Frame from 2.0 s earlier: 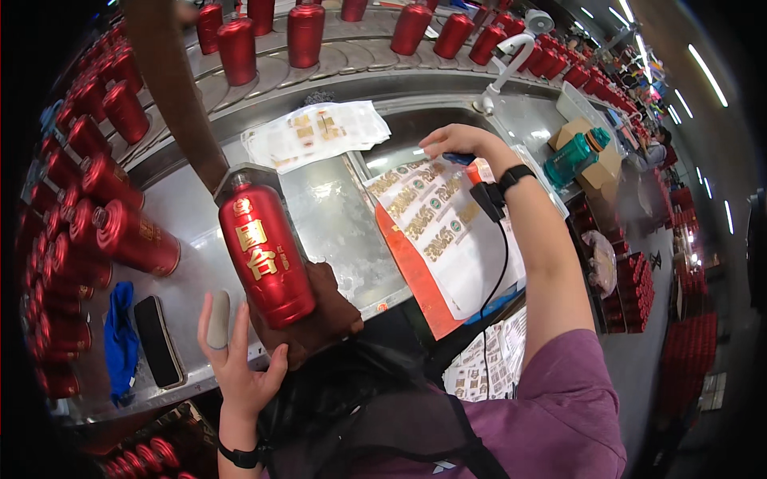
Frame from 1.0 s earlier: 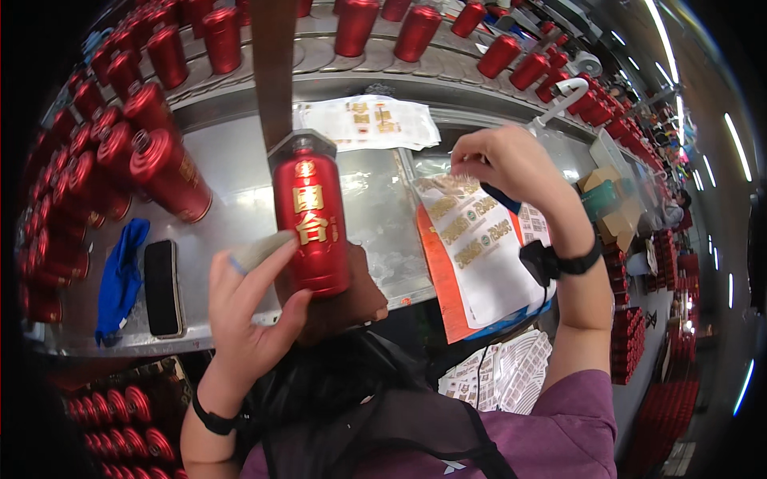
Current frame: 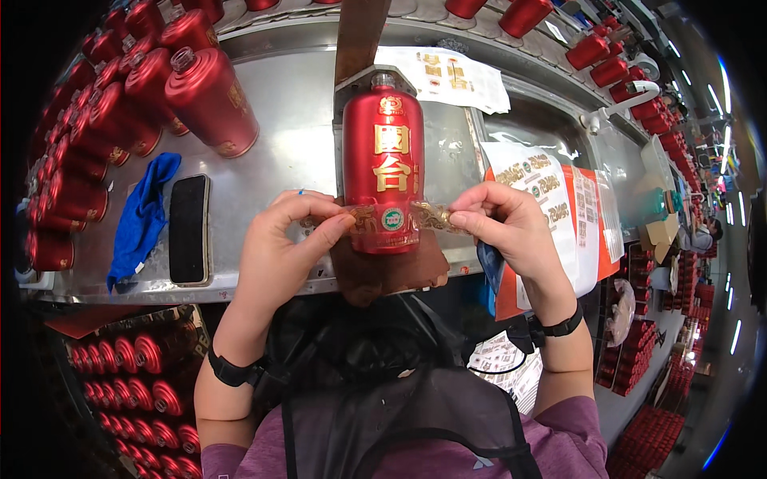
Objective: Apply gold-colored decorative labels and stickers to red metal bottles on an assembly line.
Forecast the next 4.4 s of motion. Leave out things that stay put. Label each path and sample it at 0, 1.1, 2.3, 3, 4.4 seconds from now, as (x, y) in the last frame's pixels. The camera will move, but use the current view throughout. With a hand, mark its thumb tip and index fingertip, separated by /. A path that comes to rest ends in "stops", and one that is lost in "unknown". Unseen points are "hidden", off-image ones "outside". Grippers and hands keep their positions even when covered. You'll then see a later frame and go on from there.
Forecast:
blue plastic squeegee: (489, 260) hidden (478, 238) (450, 254) (443, 256)
long gold label with green emblem: (393, 218) (389, 216) (389, 213) (387, 213) (376, 214)
left hand: (343, 225)/(339, 215) (343, 212)/(345, 212) (314, 187)/(307, 162) (359, 198)/(346, 158) (369, 205)/(353, 162)

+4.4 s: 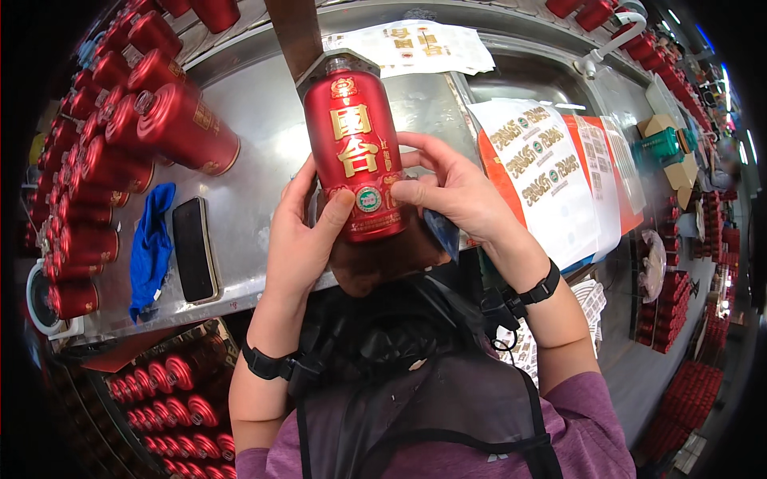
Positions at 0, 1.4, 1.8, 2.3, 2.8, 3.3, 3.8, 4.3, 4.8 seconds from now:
blue plastic squeegee: (442, 231) (450, 163) (432, 177) (441, 169) (448, 135) (450, 123) (436, 157) (468, 170) (455, 194)
long gold label with green emblem: (368, 199) (356, 202) (350, 199) (338, 198) (335, 199) (346, 201) (360, 209) (375, 206) (378, 207)
left hand: (352, 191)/(333, 152) (378, 238)/(305, 144) (366, 240)/(298, 149) (359, 236)/(315, 157) (355, 237)/(312, 158) (355, 240)/(321, 166) (371, 240)/(327, 159) (378, 237)/(328, 160) (363, 197)/(338, 148)
right hand: (395, 186)/(390, 139) (441, 171)/(437, 148) (428, 179)/(425, 159) (426, 176)/(422, 160) (420, 164)/(410, 146) (426, 156)/(421, 136) (431, 155)/(421, 135) (465, 180)/(460, 150) (452, 199)/(453, 166)

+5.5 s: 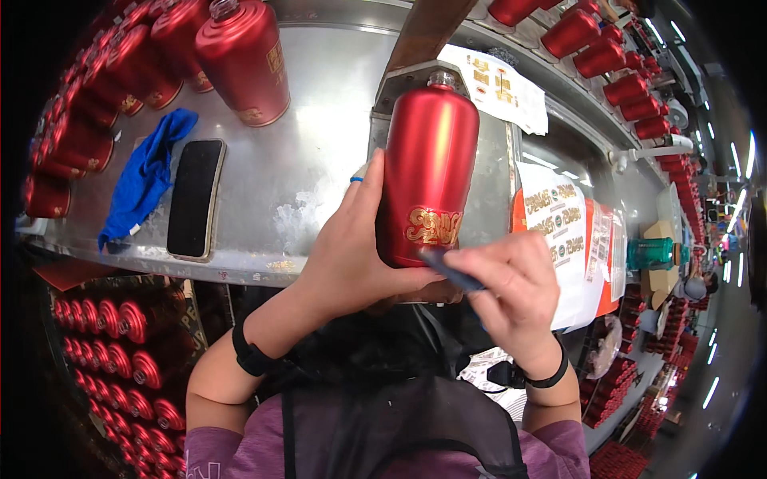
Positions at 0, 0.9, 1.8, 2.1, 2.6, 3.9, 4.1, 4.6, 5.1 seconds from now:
blue plastic squeegee: (452, 268) (453, 244) (480, 199) (500, 200) (450, 236) (437, 229) (465, 226) (455, 303) (460, 249)
long gold label with green emblem: (433, 226) (441, 223) (439, 226) (438, 224) (421, 219) (414, 220) (423, 219) stops
left hand: (432, 275)/(375, 148) (447, 270)/(383, 154) (442, 275)/(391, 140) (440, 275)/(392, 140) (430, 275)/(386, 139) (420, 259)/(397, 143) (418, 259)/(394, 143) (416, 260)/(386, 144) (423, 257)/(420, 146)
right hand: (471, 281)/(456, 251) (487, 250)/(470, 220) (475, 222)/(473, 198) (493, 205)/(479, 181) (478, 215)/(469, 190) (451, 268)/(438, 237) (469, 239)/(461, 213) (472, 309)/(461, 283) (471, 265)/(462, 240)

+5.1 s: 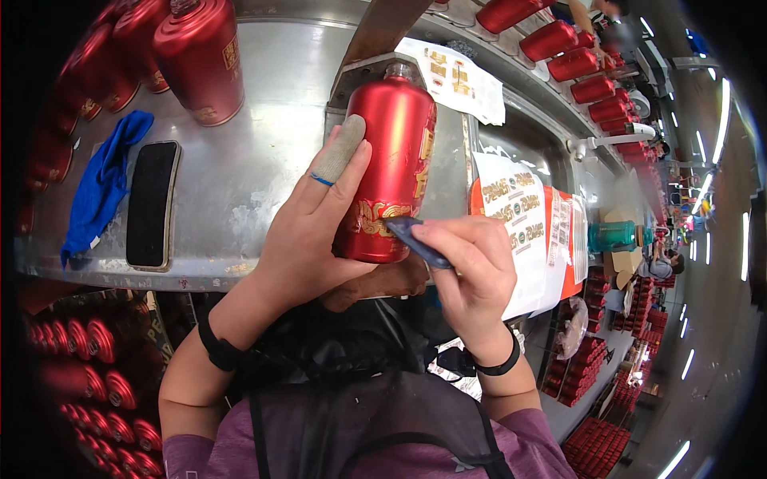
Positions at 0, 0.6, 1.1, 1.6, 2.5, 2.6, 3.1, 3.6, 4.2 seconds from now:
blue plastic squeegee: (418, 241) (427, 254) (409, 279) (404, 231) (393, 255) (415, 218) (386, 261) (474, 208) (453, 230)
long gold label with green emblem: (381, 217) (382, 219) (383, 219) (364, 212) (380, 217) (378, 215) (389, 217) (389, 221) (385, 222)
left hand: (382, 251)/(374, 139) (367, 253)/(342, 134) (365, 251)/(340, 136) (365, 252)/(341, 134) (379, 263)/(338, 144) (388, 265)/(342, 145) (381, 259)/(351, 155) (364, 263)/(344, 155) (364, 256)/(341, 136)
right hand: (431, 256)/(420, 232) (436, 269)/(430, 250) (417, 287)/(406, 273) (424, 248)/(413, 224) (425, 263)/(392, 237) (435, 255)/(405, 224) (417, 263)/(390, 239) (466, 212)/(471, 192) (445, 238)/(455, 212)

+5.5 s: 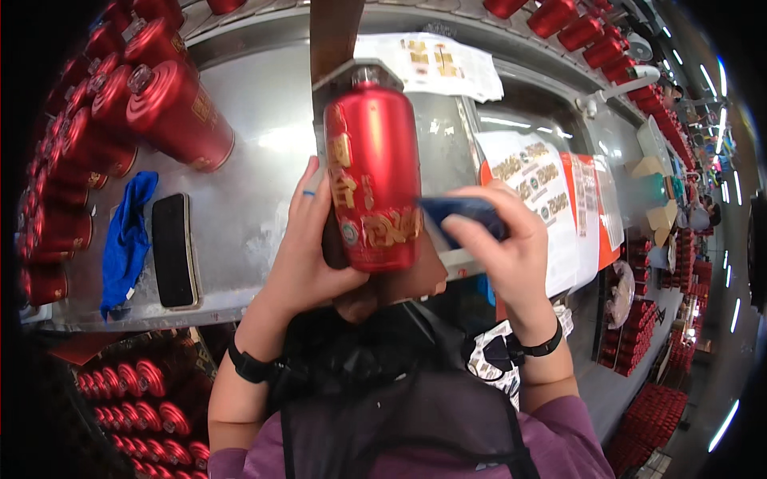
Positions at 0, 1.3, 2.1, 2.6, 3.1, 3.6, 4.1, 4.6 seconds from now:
red metal bottle: (373, 174) (345, 172) (339, 181) (371, 176) (372, 176) (368, 176) stops
blue plastic squeegee: (461, 219) (526, 166) (579, 154) (457, 202) (450, 189) (439, 219) (433, 221) (435, 225)
small square gold sticker: hidden hidden hidden (379, 186) (390, 135) (372, 136) (364, 141) (365, 147)
left hand: (362, 264)/(338, 162) (348, 249)/(325, 159) (359, 265)/(296, 172) (383, 263)/(323, 158) (373, 165)/(323, 117) (379, 150)/(342, 103) (363, 136)/(345, 103) (375, 151)/(349, 105)
right hand: (445, 216)/(445, 193) (535, 155)/(532, 136) (556, 136)/(561, 134) (401, 192)/(407, 174) (392, 155)/(404, 131) (392, 162)/(394, 116) (387, 168)/(387, 115) (389, 171)/(388, 115)

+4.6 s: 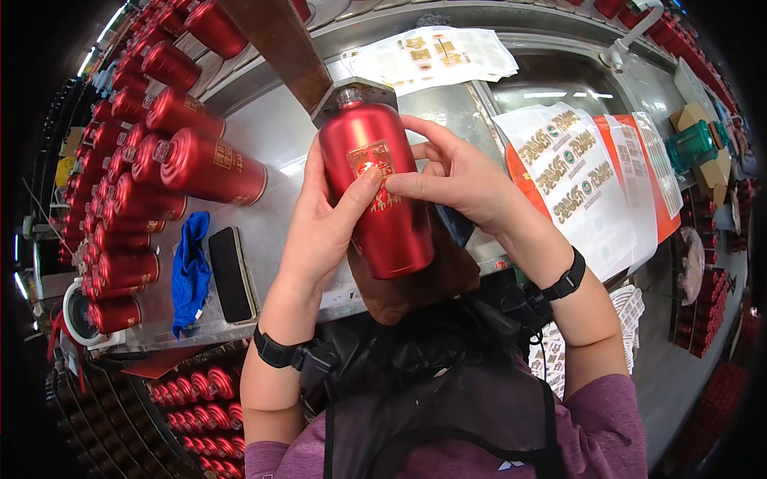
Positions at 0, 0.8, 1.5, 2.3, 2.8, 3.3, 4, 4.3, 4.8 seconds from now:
blue plastic squeegee: (455, 223) (443, 234) (430, 238) (429, 240) (465, 209) (460, 144) (422, 122) (373, 92) (364, 180)
left hand: (373, 166)/(348, 126) (382, 171)/(348, 124) (385, 167)/(352, 126) (383, 164)/(352, 126) (372, 184)/(349, 140) (338, 175)/(352, 149) (378, 203)/(349, 149) (389, 210)/(355, 155) (416, 271)/(327, 169)
right hand: (393, 181)/(391, 125) (439, 226)/(434, 195) (423, 231)/(423, 203) (421, 232)/(421, 205) (458, 192)/(448, 168) (462, 109)/(438, 104) (410, 130)/(400, 103) (385, 100)/(374, 76) (409, 176)/(383, 165)

